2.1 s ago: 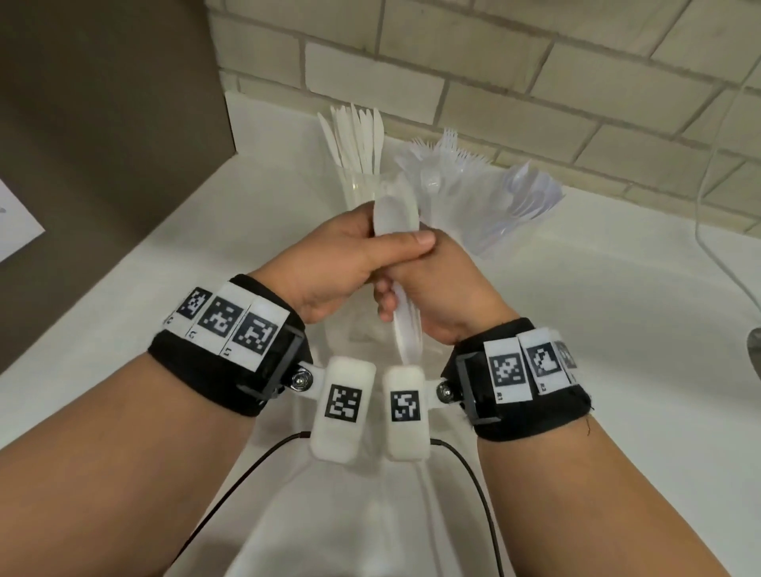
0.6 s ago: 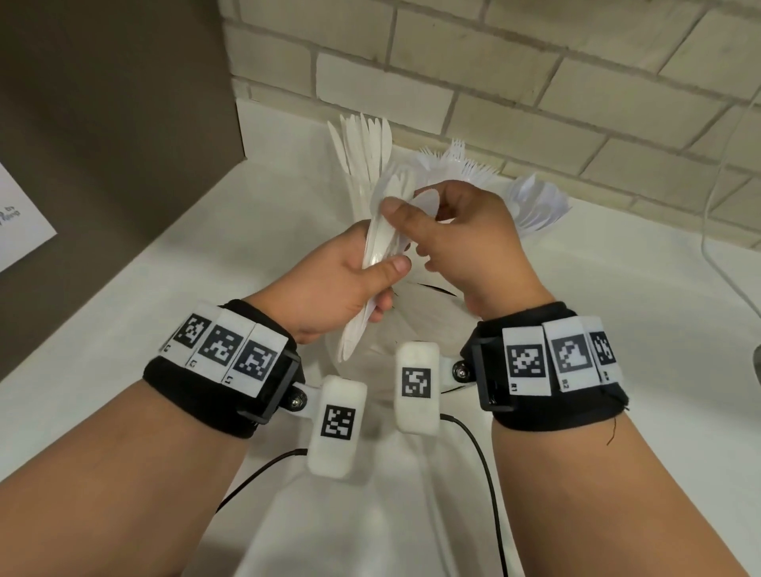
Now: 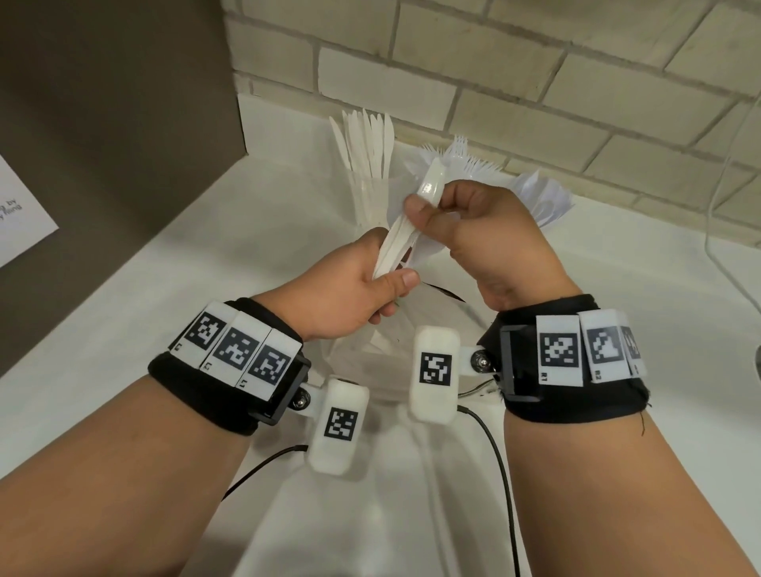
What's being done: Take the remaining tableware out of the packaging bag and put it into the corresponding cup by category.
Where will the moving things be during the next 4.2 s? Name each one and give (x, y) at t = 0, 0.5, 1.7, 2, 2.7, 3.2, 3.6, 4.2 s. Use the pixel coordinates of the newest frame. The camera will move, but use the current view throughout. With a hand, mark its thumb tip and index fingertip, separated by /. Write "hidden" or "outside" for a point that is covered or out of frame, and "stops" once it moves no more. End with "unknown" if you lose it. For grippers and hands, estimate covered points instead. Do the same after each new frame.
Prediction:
bunch of white plastic knives: (398, 240) (405, 235) (472, 192) (475, 200) (441, 215) (470, 191) (534, 123) (427, 158)
left hand: (417, 269)/(406, 256) (414, 272)/(405, 261) (408, 262)/(403, 259) (414, 260)/(407, 248) (412, 267)/(398, 249) (409, 263)/(395, 267) (365, 223)/(376, 231) (354, 206)/(384, 207)
right hand: (405, 197)/(415, 212) (415, 201)/(416, 212) (422, 189)/(445, 201) (433, 190)/(441, 209) (400, 227)/(406, 224) (434, 183)/(428, 191) (517, 109)/(507, 115) (388, 170)/(387, 165)

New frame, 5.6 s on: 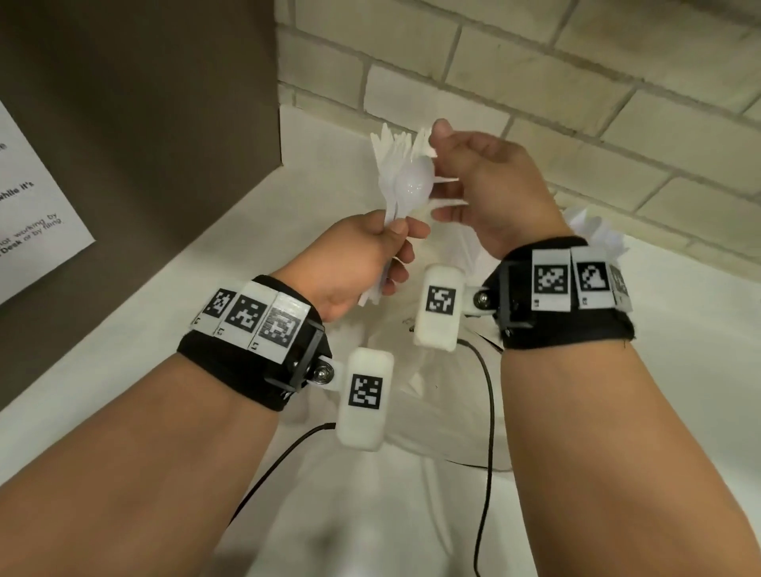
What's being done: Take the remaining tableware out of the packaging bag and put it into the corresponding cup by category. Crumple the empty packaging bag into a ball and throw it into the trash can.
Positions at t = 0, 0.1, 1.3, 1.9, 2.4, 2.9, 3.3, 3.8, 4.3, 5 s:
translucent plastic fork: (390, 214) (407, 219) (569, 161) hidden hidden hidden hidden hidden hidden hidden
translucent plastic spoon: (402, 208) (417, 215) (425, 208) (428, 211) (592, 245) (585, 228) hidden hidden hidden hidden
clear plastic zip bag: (430, 393) (430, 393) (430, 393) (430, 393) (430, 393) (453, 383) (455, 389) (454, 361) (440, 355) (446, 355)
left hand: (402, 221)/(424, 235) (418, 225)/(433, 241) (428, 222)/(444, 241) (422, 231)/(445, 248) (482, 339)/(460, 314) (439, 397)/(457, 334) (469, 397)/(460, 345) (449, 348)/(423, 356) (486, 308)/(483, 308) (460, 294)/(458, 323)
right hand: (434, 126)/(427, 144) (436, 152)/(425, 168) (614, 114)/(593, 115) (507, 164)/(534, 155) (602, 224)/(590, 215) (626, 205)/(607, 189) (597, 229)/(598, 201) (614, 337)/(595, 329) (500, 340)/(500, 374) (498, 351)/(499, 364)

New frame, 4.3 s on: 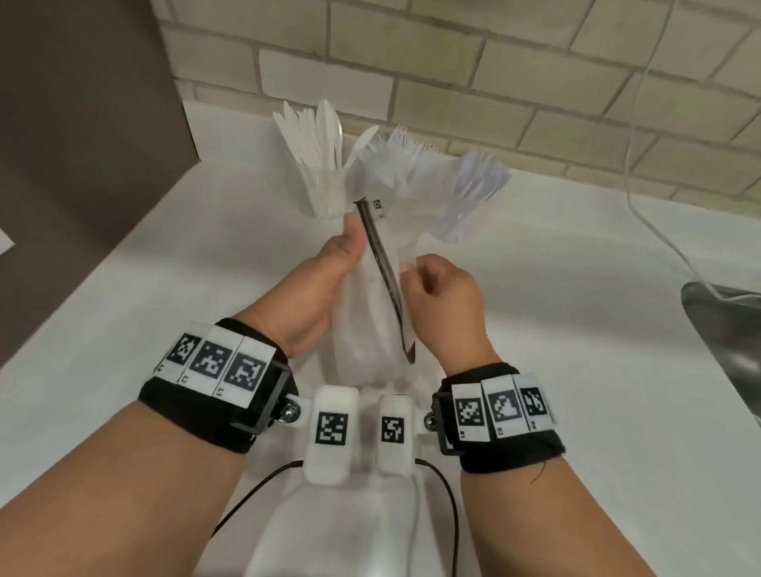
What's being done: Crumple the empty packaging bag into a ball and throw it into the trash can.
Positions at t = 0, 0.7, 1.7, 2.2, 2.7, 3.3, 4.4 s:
clear plastic zip bag: (375, 297) (379, 298) (402, 295) (402, 323) (375, 236) (374, 279) (363, 333)
left hand: (370, 221)/(387, 237) (358, 223)/(369, 253) (317, 251)/(337, 250) (394, 316)/(400, 277) (334, 219)/(361, 245) (366, 264)/(374, 265) (364, 264)/(373, 300)
right hand: (407, 261)/(412, 289) (402, 266)/(404, 277) (463, 287)/(464, 274) (426, 283)/(412, 280) (439, 256)/(413, 253) (396, 272)/(407, 260) (407, 270)/(376, 322)

